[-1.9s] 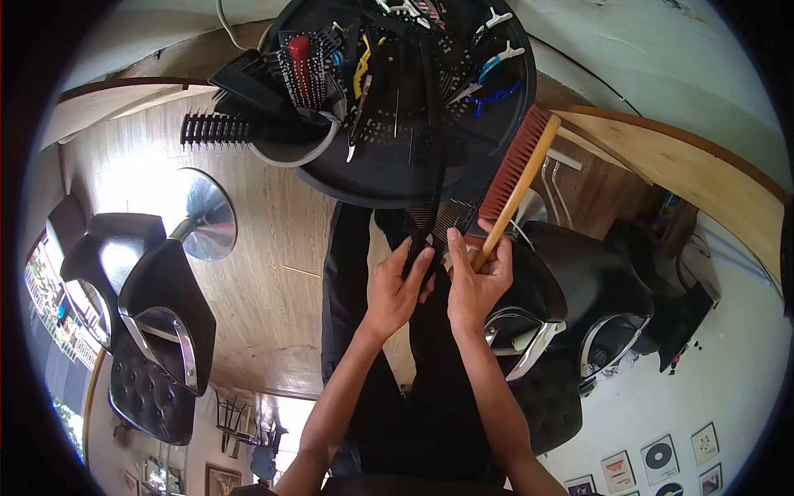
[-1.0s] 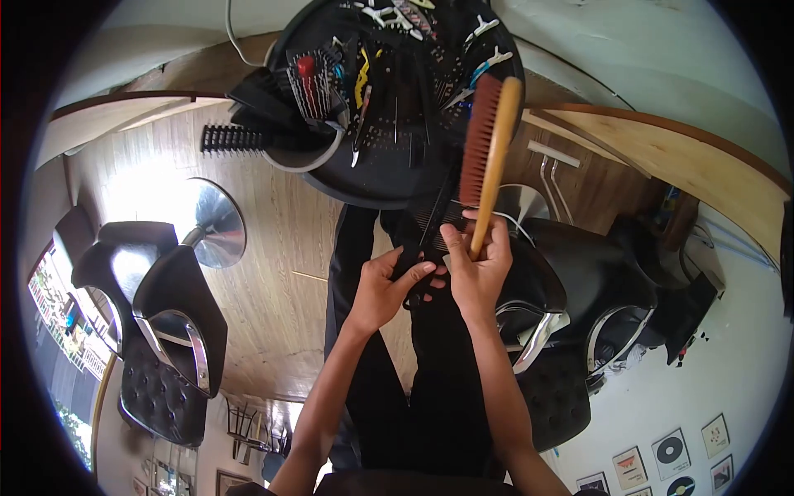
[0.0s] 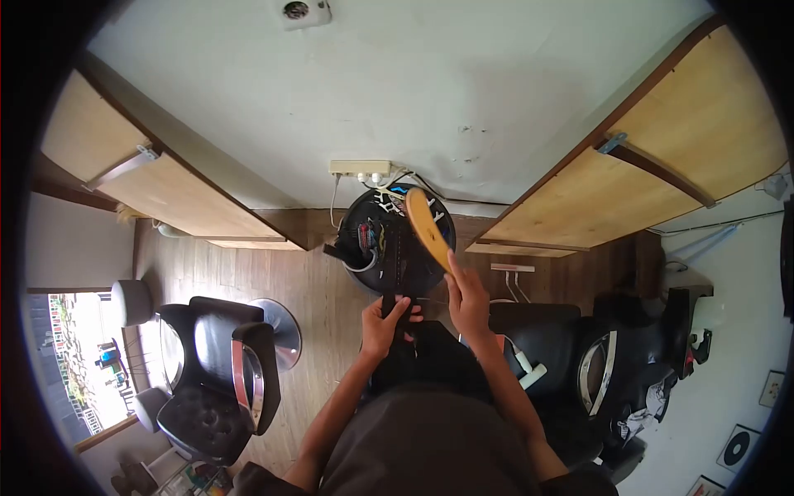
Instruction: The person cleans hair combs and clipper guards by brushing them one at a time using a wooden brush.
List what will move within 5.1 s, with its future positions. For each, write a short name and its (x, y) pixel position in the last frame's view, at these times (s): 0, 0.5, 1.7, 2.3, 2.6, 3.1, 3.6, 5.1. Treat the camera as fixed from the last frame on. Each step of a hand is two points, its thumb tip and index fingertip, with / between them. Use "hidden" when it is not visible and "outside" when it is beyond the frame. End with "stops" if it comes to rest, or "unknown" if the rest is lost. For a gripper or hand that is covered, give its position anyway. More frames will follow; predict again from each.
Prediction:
wooden brush with red-brown bristles: (429, 231) (422, 228) (413, 219) (430, 189) (401, 203) (404, 249) (404, 192) (413, 252)
bunch of black combs: (397, 264) (365, 236) (365, 201) (374, 205) (366, 210) (348, 209) (352, 225) (355, 232)
left hand: (406, 299)/(407, 300) (378, 264)/(382, 266) (381, 236)/(385, 237) (391, 248)/(392, 249) (385, 255)/(384, 255) (365, 248)/(365, 243) (370, 270)/(369, 266) (383, 271)/(382, 269)
right hand: (449, 280)/(451, 256) (440, 283)/(444, 255) (435, 275)/(434, 246) (449, 249)/(454, 218) (428, 260)/(425, 229) (440, 298)/(429, 271) (417, 251)/(420, 218) (446, 301)/(440, 274)

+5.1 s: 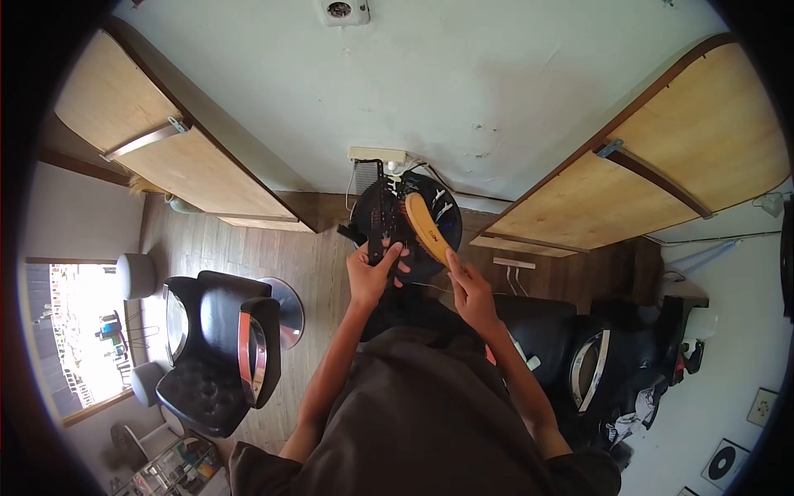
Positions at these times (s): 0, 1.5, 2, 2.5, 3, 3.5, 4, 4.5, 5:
wooden brush with red-brown bristles: (427, 231) (434, 205) (420, 243) (413, 213) (427, 229) (427, 194) (449, 182) (442, 216) (431, 196)
bunch of black combs: (377, 210) (389, 217) (373, 205) (376, 199) (372, 195) (379, 191) (387, 202) (378, 200) (379, 195)
left hand: (399, 245)/(398, 244) (403, 260)/(401, 254) (391, 242)/(388, 235) (391, 237)/(389, 229) (388, 234)/(387, 230) (395, 233)/(394, 230) (397, 243)/(395, 239) (393, 236)/(391, 234) (395, 234)/(394, 230)
right hand: (452, 277)/(450, 251) (452, 257)/(454, 230) (461, 286)/(448, 261) (446, 263)/(439, 234) (465, 272)/(455, 246) (445, 245)/(445, 218) (462, 235)/(467, 206) (461, 264)/(461, 239) (449, 246)/(450, 219)

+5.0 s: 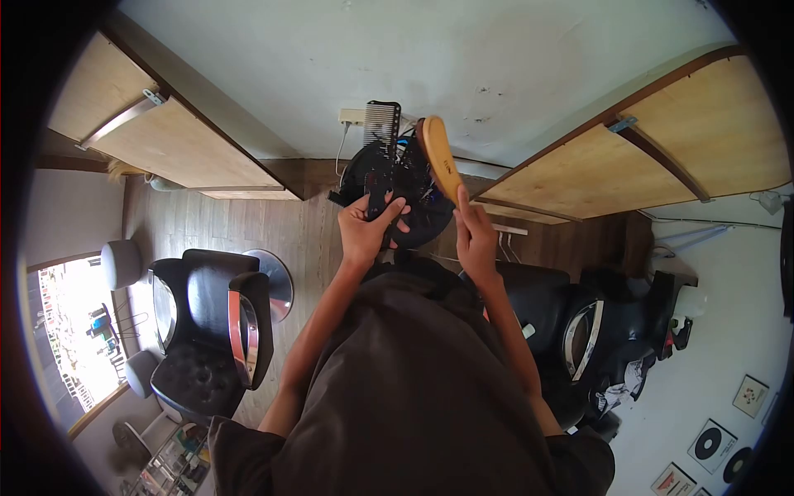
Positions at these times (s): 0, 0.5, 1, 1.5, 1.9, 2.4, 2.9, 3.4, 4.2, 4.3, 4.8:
wooden brush with red-brown bristles: (440, 161) (425, 160) (414, 181) (399, 153) (403, 191) (410, 164) (426, 183) (427, 161) (408, 185) (412, 199) (422, 196)
bunch of black combs: (383, 159) (372, 161) (358, 156) (359, 157) (347, 159) (364, 163) (350, 160) (359, 162) (358, 146) (353, 148) (360, 149)
left hand: (402, 202)/(399, 198) (387, 202)/(386, 199) (377, 192)/(375, 188) (379, 200)/(377, 195) (366, 193)/(365, 188) (380, 206)/(378, 204) (366, 197)/(366, 190) (380, 206)/(378, 204) (374, 187)/(374, 181) stops
right hand: (458, 215)/(462, 186) (442, 214)/(445, 186) (438, 232)/(437, 203) (420, 209)/(421, 179) (436, 235)/(432, 209) (434, 217)/(432, 189) (449, 235)/(447, 209) (438, 217)/(445, 188) (433, 240)/(432, 213) (441, 249)/(437, 224) (460, 242)/(455, 218)

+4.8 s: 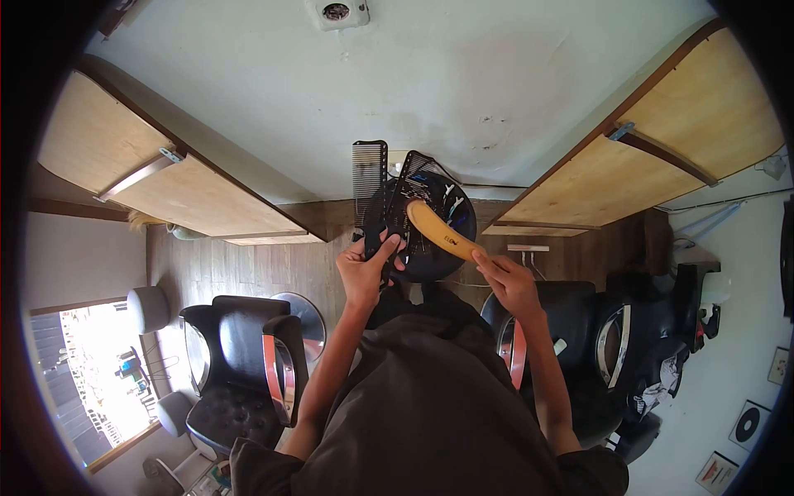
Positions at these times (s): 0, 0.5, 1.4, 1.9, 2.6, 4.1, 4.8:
wooden brush with red-brown bristles: (443, 234) (443, 240) (450, 212) (461, 202) (462, 239) (438, 256) (430, 218)
bunch of black combs: (380, 197) (378, 199) (381, 206) (393, 217) (408, 229) (382, 238) (385, 240)
left hand: (395, 237)/(393, 230) (392, 241)/(389, 235) (401, 249)/(399, 242) (411, 261)/(409, 255) (433, 269)/(428, 264) (405, 278)/(403, 271) (407, 282)/(405, 276)
right hand: (483, 273)/(475, 252) (487, 276)/(476, 256) (481, 262)/(477, 240) (478, 256)/(482, 233) (491, 285)/(491, 265) (457, 308)/(461, 284) (457, 273)/(454, 247)

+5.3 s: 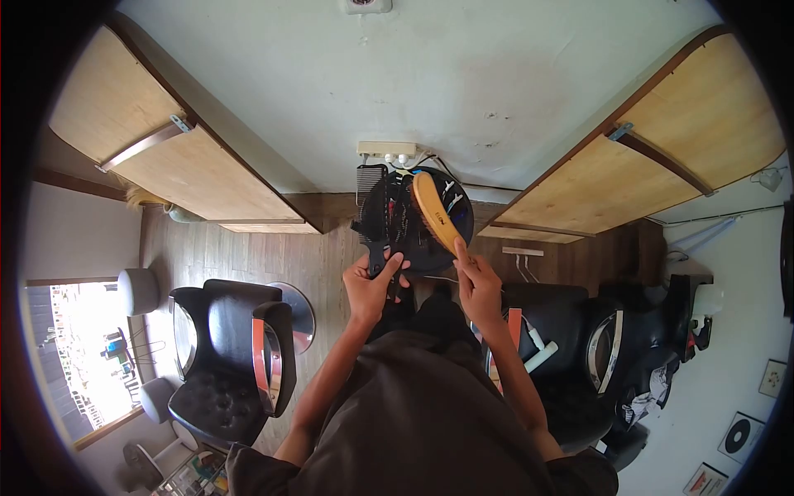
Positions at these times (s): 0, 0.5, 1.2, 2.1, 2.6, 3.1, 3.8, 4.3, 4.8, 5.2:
wooden brush with red-brown bristles: (437, 215) (412, 203) (477, 217) (512, 188) (495, 185) (436, 230) (419, 229) (419, 212) (422, 214) (433, 215)
bunch of black combs: (378, 217) (376, 212) (380, 206) (397, 226) (396, 222) (382, 213) (370, 207) (383, 214) (391, 227) (361, 213)
left hand: (398, 256)/(396, 252) (394, 251)/(391, 247) (392, 249)/(391, 243) (405, 267)/(395, 262) (412, 268)/(398, 264) (400, 256)/(385, 255) (399, 251)/(383, 253) (410, 262)/(394, 259) (412, 274)/(399, 268) (391, 256)/(374, 255)
right hand: (461, 266)/(458, 240) (437, 255)/(434, 229) (476, 259)/(488, 236) (457, 222)/(479, 218) (469, 231)/(475, 231) (461, 278)/(464, 249) (447, 275)/(446, 248) (443, 259)/(444, 231) (442, 254)/(443, 228) (455, 262)/(457, 236)

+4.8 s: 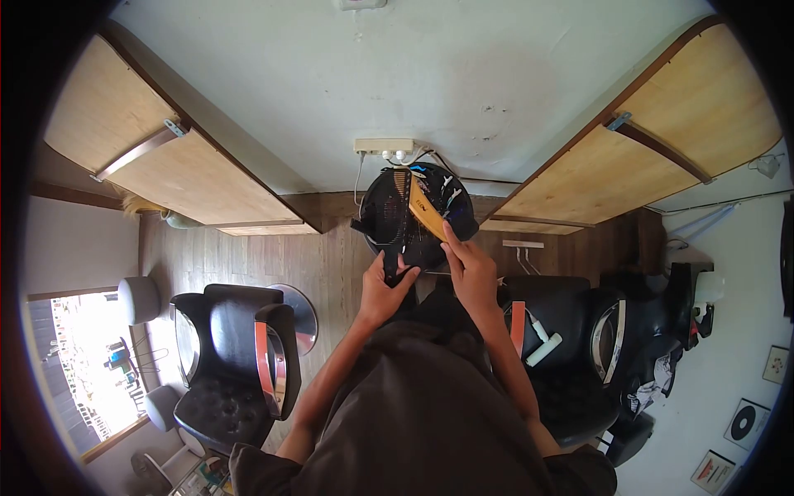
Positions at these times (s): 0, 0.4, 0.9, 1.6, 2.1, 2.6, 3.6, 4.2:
wooden brush with red-brown bristles: (424, 210) (436, 210) (436, 198) (444, 196) (456, 194) (442, 214) (431, 207) (424, 223)
bunch of black combs: (393, 223) (362, 210) (377, 217) (375, 220) (394, 229) (386, 215) (388, 224) (393, 220)
left hand: (416, 270)/(403, 265) (394, 253)/(377, 253) (405, 258)/(389, 258) (407, 260)/(390, 260) (415, 269)/(398, 269) (415, 260)/(398, 262) (414, 271)/(399, 272) (419, 268)/(406, 266)
right hand: (445, 249)/(446, 222) (459, 257)/(461, 231) (459, 243)/(462, 217) (465, 241)/(469, 216) (474, 239)/(478, 214) (466, 262)/(469, 236) (457, 253)/(459, 227) (450, 268)/(451, 242)

